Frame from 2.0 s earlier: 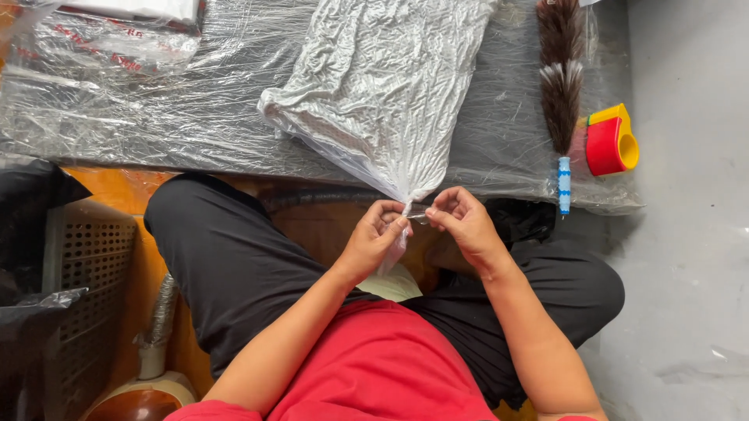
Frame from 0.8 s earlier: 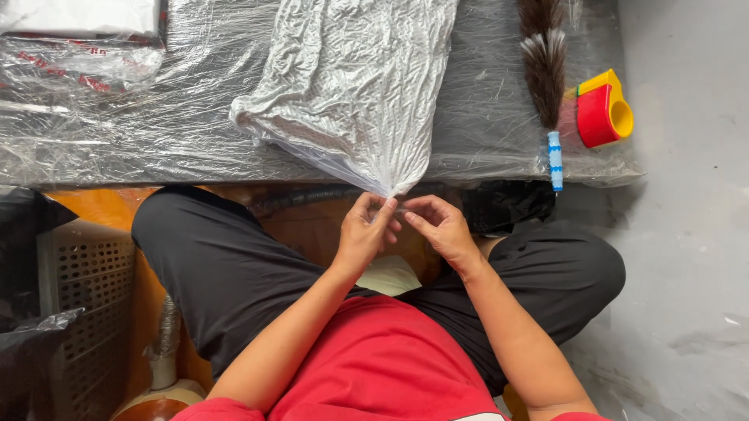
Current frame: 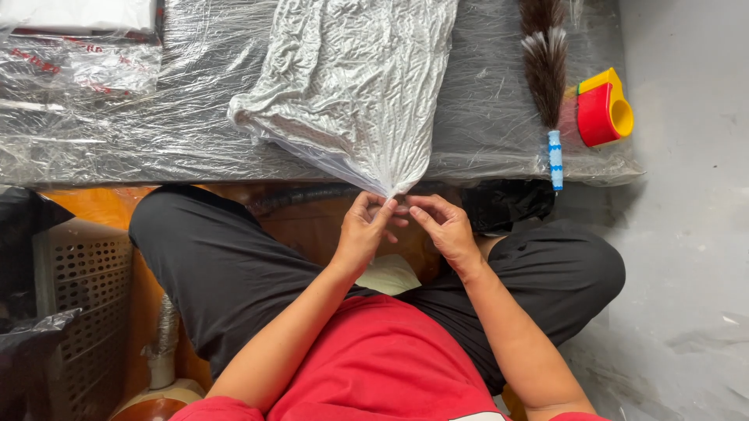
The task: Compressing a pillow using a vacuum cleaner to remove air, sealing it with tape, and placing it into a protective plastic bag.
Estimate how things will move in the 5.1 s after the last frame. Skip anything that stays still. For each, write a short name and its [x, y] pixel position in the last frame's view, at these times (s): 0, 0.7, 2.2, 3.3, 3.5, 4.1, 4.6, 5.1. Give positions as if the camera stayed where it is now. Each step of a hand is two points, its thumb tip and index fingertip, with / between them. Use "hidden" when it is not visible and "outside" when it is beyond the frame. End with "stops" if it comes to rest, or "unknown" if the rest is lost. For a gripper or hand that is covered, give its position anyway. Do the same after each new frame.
white pillow in clear plastic bag: [357, 76] [356, 77] [349, 71] [350, 34] [351, 30] [363, 33] [372, 30] [375, 27]
left hand: [392, 201]/[388, 203] [390, 202]/[387, 204] [380, 200]/[378, 205] [375, 195]/[374, 189] [377, 196]/[378, 189] [394, 197]/[397, 192] [394, 193]/[398, 187] [394, 181]/[395, 179]
right hand: [410, 210]/[408, 200] [413, 209]/[409, 203] [374, 196]/[383, 204] [388, 197]/[398, 199] [371, 204]/[391, 207] [396, 196]/[407, 201] [402, 185]/[413, 186] [399, 193]/[406, 183]

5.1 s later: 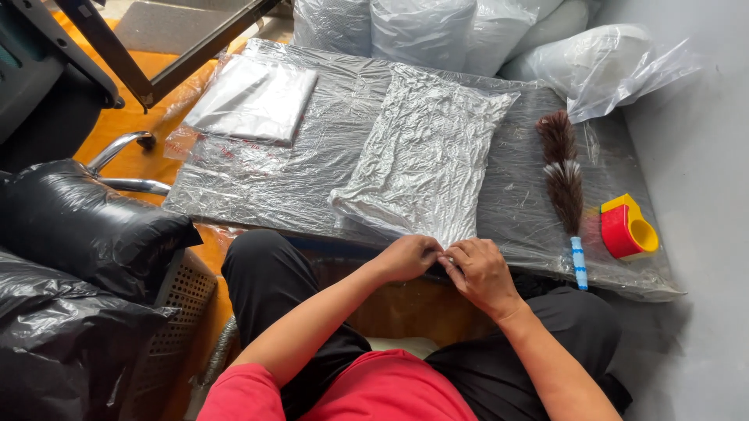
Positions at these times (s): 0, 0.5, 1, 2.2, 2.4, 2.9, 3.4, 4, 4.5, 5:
white pillow in clear plastic bag: [431, 154] [425, 149] [425, 147] [422, 145] [422, 150] [425, 176] [426, 173] [435, 174] [431, 173] [431, 165]
left hand: [437, 256]/[439, 257] [433, 254]/[437, 256] [434, 250]/[433, 238] [434, 230]/[447, 213] [450, 227]/[443, 221] [468, 262]/[453, 251] [429, 255]/[453, 231] [447, 245]/[465, 204] [445, 248]/[454, 215] [449, 235]/[456, 210]
right hand: [439, 263]/[445, 256] [444, 257]/[439, 243] [440, 255]/[438, 248] [444, 250]/[459, 221] [447, 237]/[469, 213] [467, 265]/[478, 249] [474, 246]/[486, 243] [477, 221]/[483, 230] [468, 214]/[484, 219] [437, 241]/[461, 192]

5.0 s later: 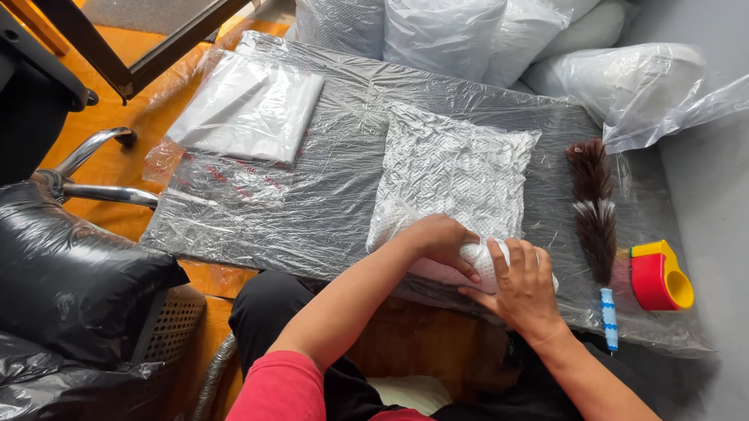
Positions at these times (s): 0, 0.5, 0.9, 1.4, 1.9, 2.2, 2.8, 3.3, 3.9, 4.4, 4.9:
white pillow in clear plastic bag: [454, 199] [447, 196] [451, 197] [459, 206] [462, 196] [461, 185] [463, 169] [464, 160] [458, 146] stops
left hand: [472, 280]/[478, 246] [476, 265]/[464, 240] [475, 261]/[468, 229] [438, 271]/[451, 213] [447, 246]/[445, 209] [457, 225]/[443, 202] [473, 202]/[456, 163] [484, 158]/[452, 153] [490, 119]/[465, 106] [490, 106]/[456, 98] [485, 116]/[451, 110]
right hand: [460, 289]/[492, 238] [467, 279]/[484, 243] [473, 276]/[485, 246] [476, 267]/[489, 240] [458, 265]/[486, 204] [467, 242]/[485, 189] [481, 205]/[480, 182] [486, 150]/[487, 154] [488, 124]/[483, 140] [485, 100]/[486, 106] [483, 110]/[489, 119]

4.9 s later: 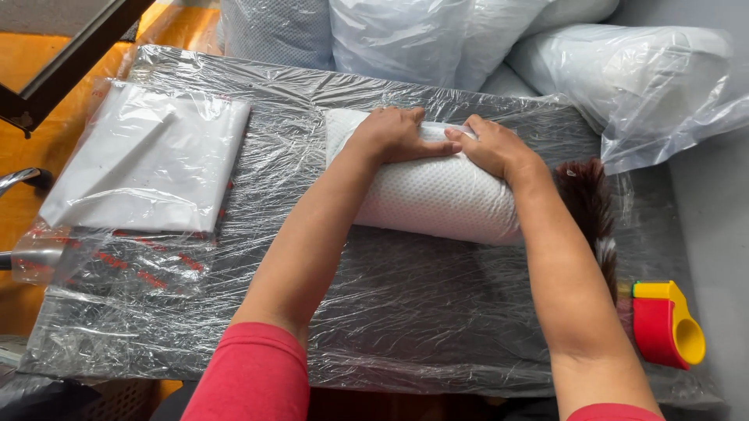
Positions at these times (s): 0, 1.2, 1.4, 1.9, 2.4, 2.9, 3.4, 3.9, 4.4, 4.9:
white pillow in clear plastic bag: [431, 178] [441, 267] [439, 266] [441, 275] [438, 280] [436, 268] [432, 269] [437, 266] [439, 285] [440, 273]
red and yellow tape dispenser: [667, 325] [667, 325] [667, 325] [667, 325] [667, 325] [667, 325] [667, 325] [667, 325] [667, 325] [692, 308]
left hand: [456, 153]/[415, 133] [430, 328]/[418, 253] [397, 326]/[412, 260] [397, 328]/[420, 248] [405, 328]/[419, 249] [407, 307]/[425, 258] [412, 320]/[443, 274] [430, 314]/[453, 284] [430, 314]/[448, 293] [425, 316]/[444, 291]
right hand: [455, 140]/[465, 143] [453, 322]/[474, 269] [452, 321]/[468, 276] [447, 322]/[487, 276] [455, 327]/[482, 282] [453, 304]/[478, 273] [459, 303]/[484, 277] [468, 307]/[497, 286] [485, 334]/[514, 306] [679, 298]/[739, 300]

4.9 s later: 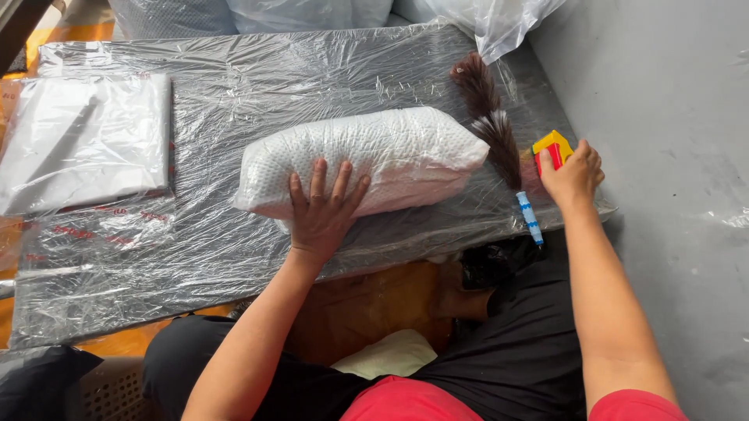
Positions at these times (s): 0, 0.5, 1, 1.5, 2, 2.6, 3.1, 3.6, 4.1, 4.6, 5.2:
white pillow in clear plastic bag: [360, 164] [361, 164] [361, 165] [357, 167] [342, 173] [341, 174] [339, 174] [341, 174] [344, 174] [348, 172] [359, 172]
red and yellow tape dispenser: [555, 159] [561, 160] [584, 144] [506, 157] [392, 164] [384, 174] [382, 172] [380, 173] [384, 177] [378, 181] [382, 190]
left hand: [360, 204]/[368, 176] [359, 202]/[368, 179] [346, 190]/[366, 174] [342, 192]/[362, 171] [341, 197]/[357, 177] [339, 197]/[350, 171] [335, 198]/[345, 169] [335, 197]/[345, 167] [336, 194]/[344, 166] [339, 190]/[345, 162] [345, 187]/[353, 160]
right hand: [542, 152]/[578, 141] [555, 178]/[571, 169] [636, 148]/[611, 139] [558, 147]/[525, 140] [402, 144]/[402, 158] [381, 158]/[387, 166] [379, 157]/[385, 165] [375, 163]/[381, 171] [383, 176]/[388, 181] [377, 190]/[383, 188] [378, 207]/[383, 201]

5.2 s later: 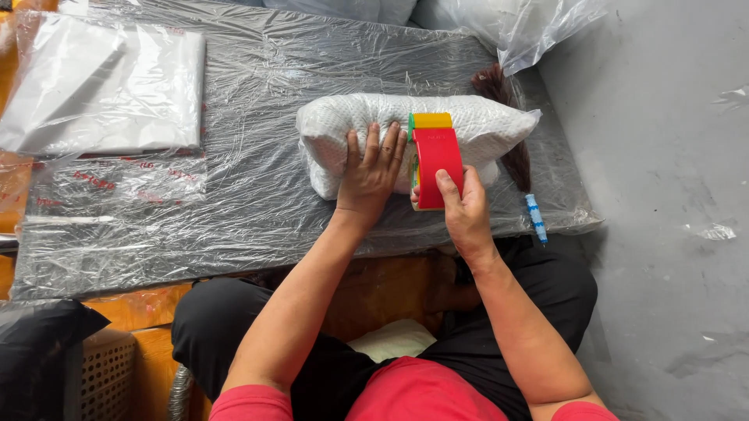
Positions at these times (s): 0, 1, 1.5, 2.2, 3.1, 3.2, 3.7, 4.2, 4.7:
white pillow in clear plastic bag: [407, 144] [417, 152] [424, 172] [422, 172] [426, 176] [427, 176] [424, 182] stops
red and yellow tape dispenser: [435, 160] [440, 224] [446, 277] [435, 273] [426, 272] [427, 271] [426, 275] [431, 268] [432, 289]
left hand: [390, 157]/[405, 131] [393, 163]/[409, 133] [403, 199]/[413, 149] [399, 205]/[416, 153] [394, 200]/[417, 168] [394, 203]/[417, 168] [415, 239]/[418, 173] [414, 235]/[418, 175] [413, 232]/[418, 173]
right hand: [442, 172]/[438, 170] [445, 240]/[440, 238] [451, 303]/[446, 289] [433, 290]/[428, 297] [425, 286]/[422, 293] [425, 284]/[421, 291] [426, 286]/[421, 295] [432, 267]/[426, 276] [445, 274]/[435, 282]

